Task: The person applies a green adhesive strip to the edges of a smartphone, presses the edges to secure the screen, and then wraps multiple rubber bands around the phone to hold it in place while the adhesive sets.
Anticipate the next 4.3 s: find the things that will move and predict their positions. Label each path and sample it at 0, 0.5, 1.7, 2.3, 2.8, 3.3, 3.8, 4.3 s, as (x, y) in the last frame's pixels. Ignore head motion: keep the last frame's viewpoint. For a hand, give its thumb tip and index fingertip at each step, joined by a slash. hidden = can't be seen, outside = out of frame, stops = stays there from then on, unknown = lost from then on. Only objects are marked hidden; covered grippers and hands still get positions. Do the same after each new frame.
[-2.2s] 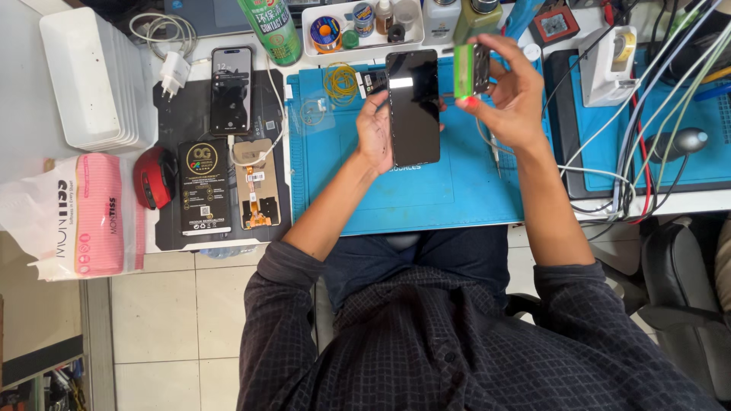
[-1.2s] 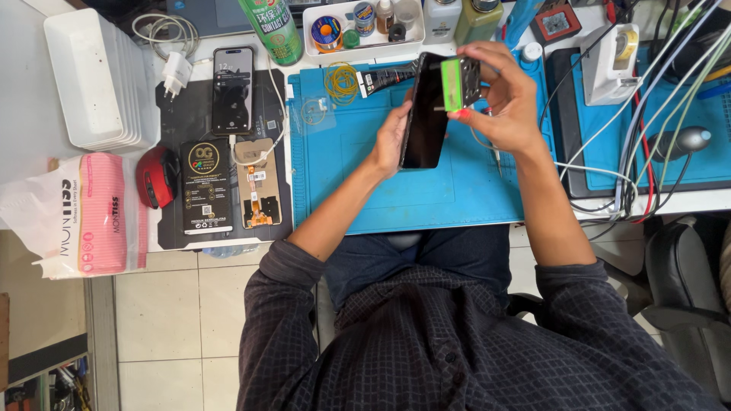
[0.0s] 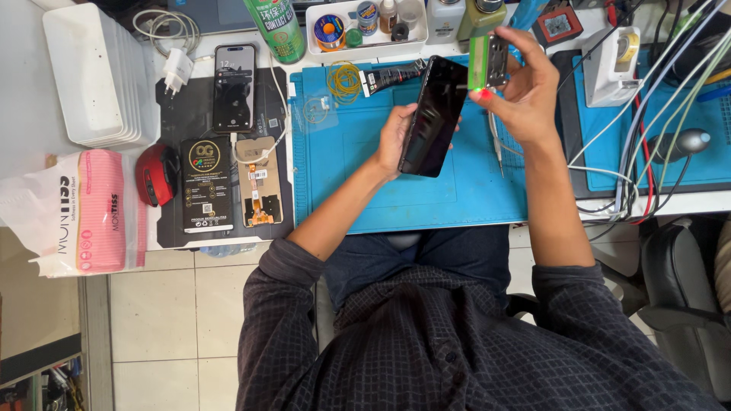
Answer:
black smartphone: (433, 116) (414, 106) (430, 118) (417, 120) (423, 128) stops
small black and green fan: (488, 63) (440, 134) (462, 98) (469, 130) (463, 114) stops
left hand: (412, 103)/(452, 104) (391, 97)/(424, 96) (412, 105)/(439, 90) (381, 111)/(433, 99) (395, 118)/(439, 108) (396, 120)/(443, 111) stops
right hand: (469, 94)/(496, 35) (452, 162)/(430, 111) (455, 132)/(461, 67) (463, 154)/(454, 108) (497, 58)/(489, 53) (461, 78)/(452, 72) (466, 80)/(454, 72) (465, 89)/(448, 71)

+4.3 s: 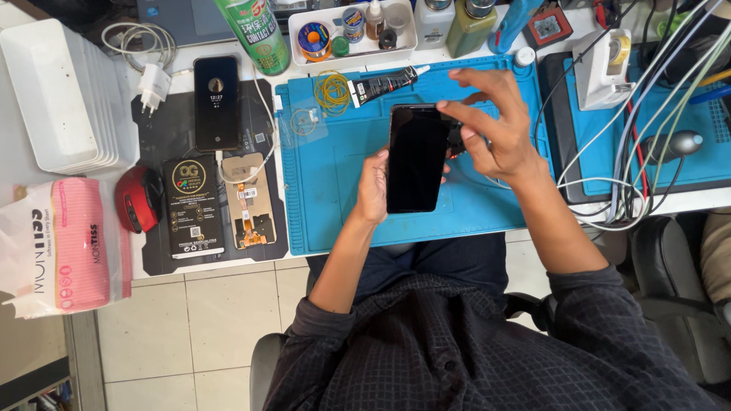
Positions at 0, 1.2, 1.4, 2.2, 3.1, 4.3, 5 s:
right hand: (460, 123)/(442, 103) (480, 79)/(489, 81) (473, 73)/(481, 81) (470, 68)/(463, 70) (458, 92)/(444, 82) (444, 109)/(445, 100) (470, 88)/(435, 95)

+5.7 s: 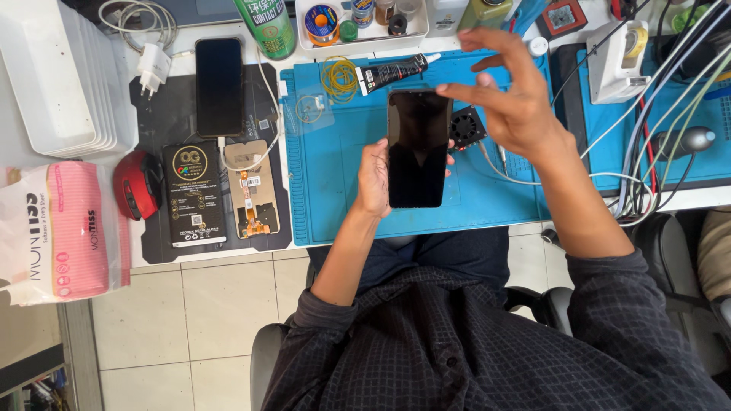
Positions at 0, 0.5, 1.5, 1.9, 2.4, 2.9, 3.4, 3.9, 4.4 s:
black smartphone: (418, 148) (426, 155) (420, 154) (416, 154) (412, 153) (402, 148) (403, 150) (411, 157) (408, 157)
left hand: (384, 138)/(435, 126) (392, 140)/(445, 133) (386, 139)/(439, 133) (384, 139)/(438, 137) (379, 136)/(432, 131) (372, 134)/(420, 124) (375, 134)/(421, 126) (381, 136)/(430, 137) (378, 136)/(427, 133)
right hand: (478, 72)/(441, 88) (465, 80)/(433, 94) (492, 67)/(455, 84) (477, 80)/(444, 88) (499, 63)/(461, 75) (480, 92)/(434, 94) (470, 101)/(430, 91) (484, 85)/(440, 95) (479, 111)/(440, 127)

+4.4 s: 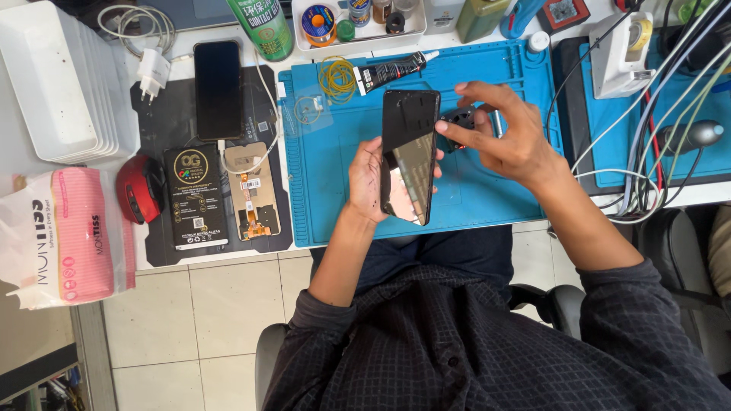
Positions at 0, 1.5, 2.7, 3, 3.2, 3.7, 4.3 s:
right hand: (478, 110)/(439, 127) (475, 104)/(439, 120) (471, 112)/(440, 131) (477, 93)/(442, 103) (466, 122)/(443, 145) (472, 108)/(444, 131) (470, 114)/(443, 135)

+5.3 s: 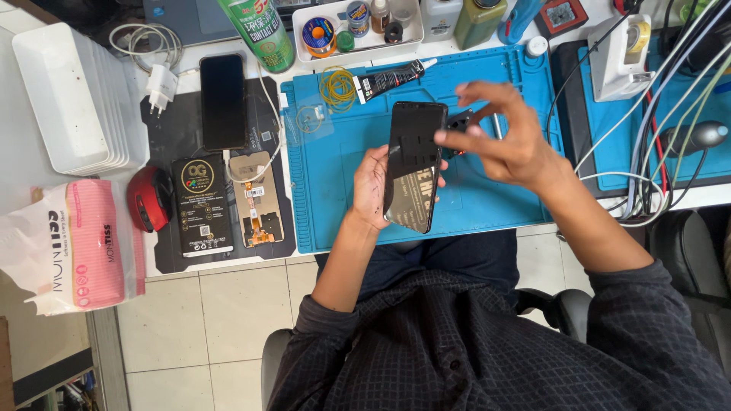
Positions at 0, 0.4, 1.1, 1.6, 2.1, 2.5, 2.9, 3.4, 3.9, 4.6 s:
right hand: (474, 123)/(438, 134) (480, 107)/(442, 118) (462, 137)/(431, 150) (474, 130)/(438, 146) (474, 121)/(438, 134) (462, 149)/(430, 162) (453, 167)/(425, 179) (471, 143)/(434, 154) (475, 137)/(443, 136) (460, 172)/(428, 175)

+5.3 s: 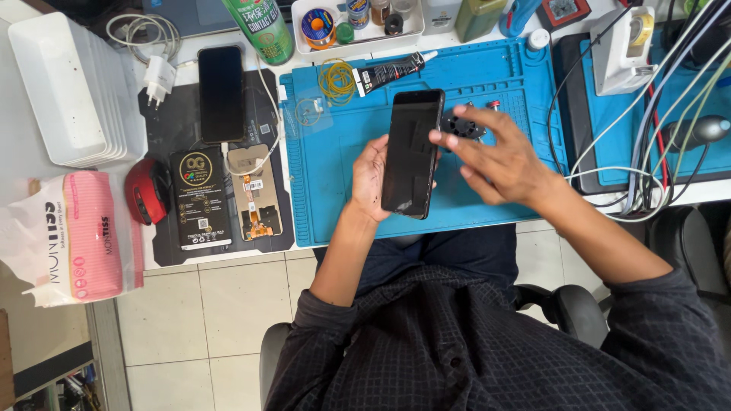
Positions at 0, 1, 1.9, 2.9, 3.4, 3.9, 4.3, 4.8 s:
black smartphone: (412, 153) (410, 146) (417, 116) (425, 118) (428, 121) (433, 123) stops
left hand: (385, 135)/(424, 134) (384, 132)/(422, 131) (384, 102)/(433, 95) (394, 103)/(444, 90) (401, 102)/(450, 91) (408, 100)/(458, 94) stops
right hand: (464, 162)/(448, 135) (467, 189)/(456, 139) (475, 176)/(468, 128) (496, 169)/(482, 110) (493, 180)/(481, 124) (503, 198)/(486, 139) (472, 221)/(467, 179) (490, 179)/(494, 127)

